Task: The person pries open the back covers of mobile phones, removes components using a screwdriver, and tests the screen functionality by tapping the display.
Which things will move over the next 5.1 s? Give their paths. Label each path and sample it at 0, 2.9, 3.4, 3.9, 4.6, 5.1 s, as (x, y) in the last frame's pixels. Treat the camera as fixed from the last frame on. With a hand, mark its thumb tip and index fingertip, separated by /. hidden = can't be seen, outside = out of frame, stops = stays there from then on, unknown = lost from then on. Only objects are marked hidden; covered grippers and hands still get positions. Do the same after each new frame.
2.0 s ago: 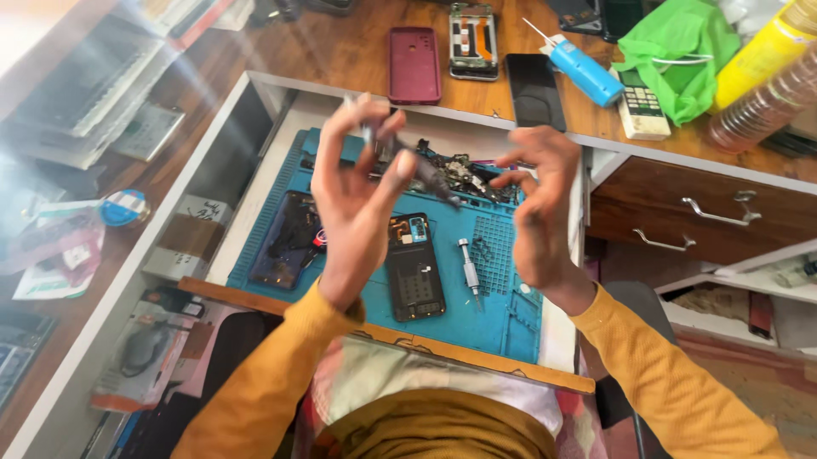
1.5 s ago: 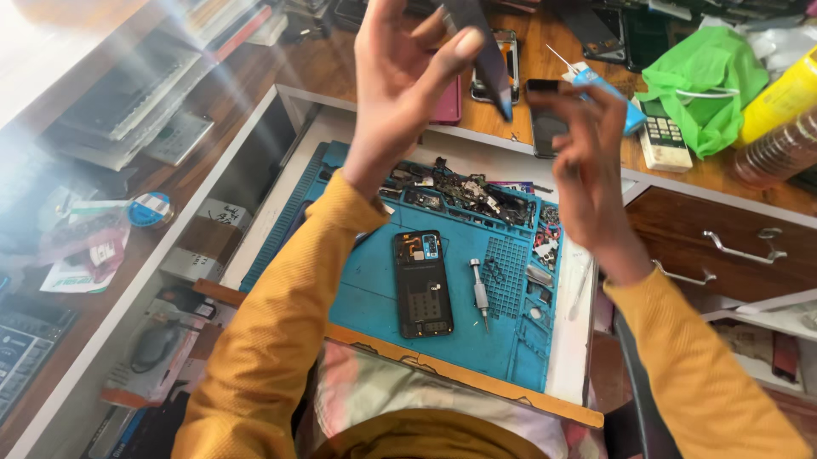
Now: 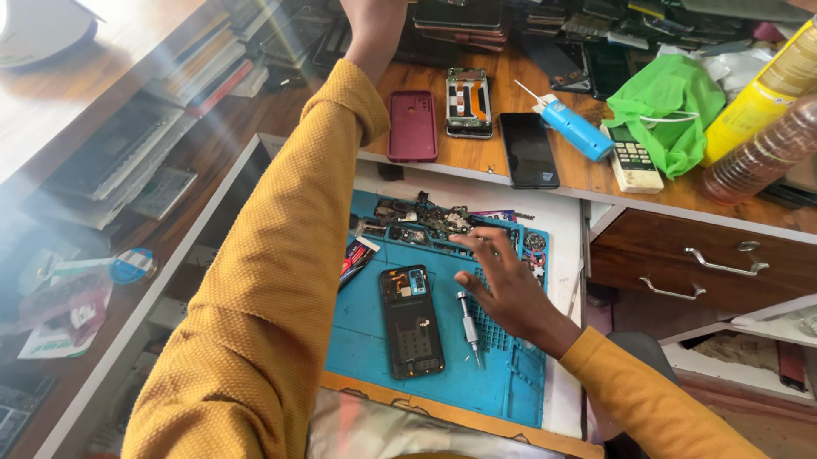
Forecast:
smartphone with exposed back: hidden hidden hidden outside (399, 275) (400, 304)
right hand: (457, 276)/(456, 238) (462, 286)/(476, 277) (461, 288)/(475, 277) (460, 287)/(473, 277) (481, 268)/(429, 293) (444, 342)/(427, 316)

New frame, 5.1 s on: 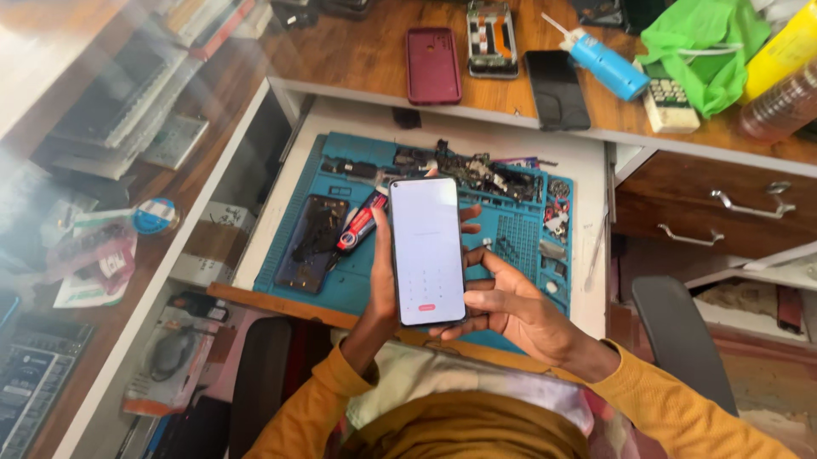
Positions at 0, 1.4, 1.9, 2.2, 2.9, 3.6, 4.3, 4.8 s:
smartphone with exposed back: (426, 251) (431, 263) (430, 263) (430, 264) (430, 265) (441, 254) (436, 269) (441, 279)
left hand: (369, 207)/(446, 181) (374, 222)/(434, 182) (371, 223)/(433, 184) (373, 225)/(433, 185) (372, 225)/(431, 185) (449, 246)/(439, 218) (380, 232)/(466, 208) (414, 246)/(453, 233)
right hand: (476, 289)/(454, 263) (444, 330)/(446, 249) (446, 328)/(447, 248) (441, 335)/(442, 261) (441, 336)/(441, 259) (475, 271)/(458, 276) (451, 286)/(453, 248) (460, 274)/(459, 258)

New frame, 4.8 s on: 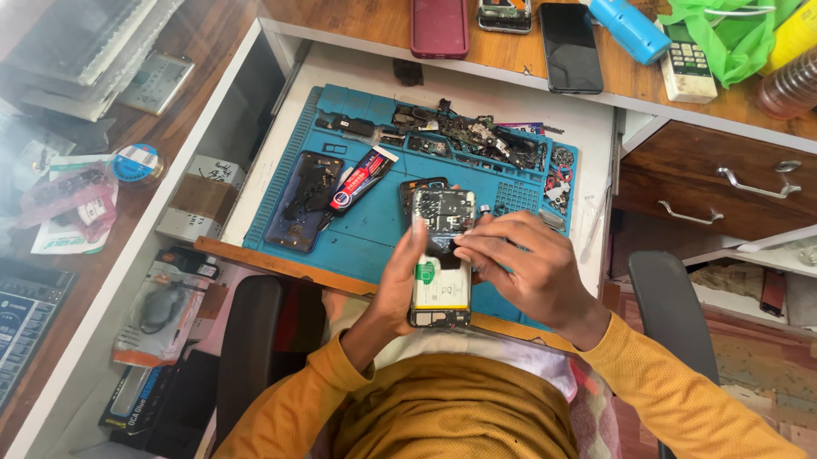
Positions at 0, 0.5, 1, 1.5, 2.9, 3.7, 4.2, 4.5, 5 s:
smartphone with exposed back: (442, 258) (413, 262) (423, 268) (422, 273) (421, 271) (418, 269) stops
silver precision screwdriver: hidden (483, 224) (489, 189) (486, 178) (467, 199) (451, 200) stops
left hand: (415, 222)/(455, 210) (424, 250)/(425, 211) (439, 254)/(430, 213) (437, 248)/(433, 214) (435, 249)/(436, 222) (429, 247)/(427, 223) stops
right hand: (463, 254)/(463, 237) (480, 238)/(490, 217) (490, 200)/(493, 149) (468, 194)/(504, 130) (457, 210)/(471, 164) (481, 195)/(454, 164) (461, 197)/(453, 159) (463, 193)/(454, 157) (467, 199)/(452, 161)

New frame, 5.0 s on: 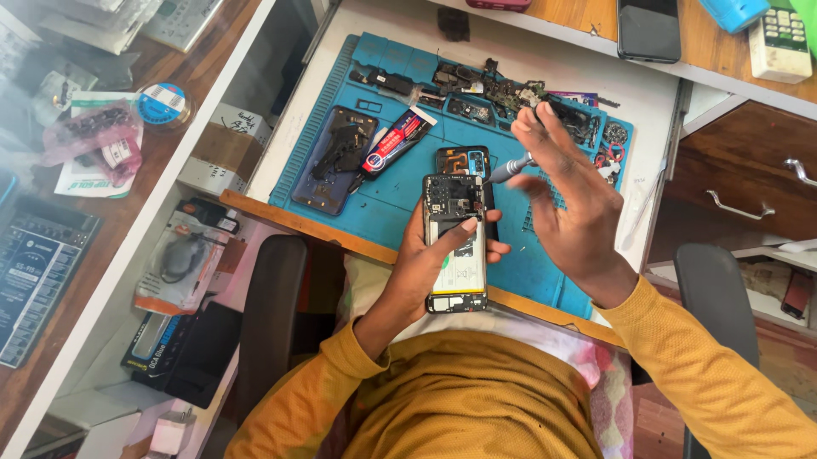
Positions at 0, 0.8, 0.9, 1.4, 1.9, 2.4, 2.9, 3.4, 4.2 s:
smartphone with exposed back: (456, 242) (455, 241) (457, 238) (453, 236) (413, 216) (359, 196) (358, 201) (384, 211) (455, 251)
silver precision screwdriver: (507, 170) (507, 168) (519, 160) (536, 144) (530, 160) (514, 169) (465, 209) (524, 166) (532, 171)
left hand: (473, 220)/(470, 189) (472, 220)/(467, 186) (474, 218)/(473, 186) (466, 211)/(464, 189) (367, 172)/(427, 161) (292, 159)/(360, 125) (295, 162)/(356, 132) (338, 167)/(399, 152) (409, 197)/(462, 175)
right hand: (526, 172)/(521, 127) (500, 180)/(519, 126) (505, 172)/(540, 110) (545, 148)/(537, 130) (533, 159)/(524, 153) (505, 186)/(498, 177) (450, 219)/(456, 207) (533, 152)/(526, 155) (527, 180)/(569, 124)

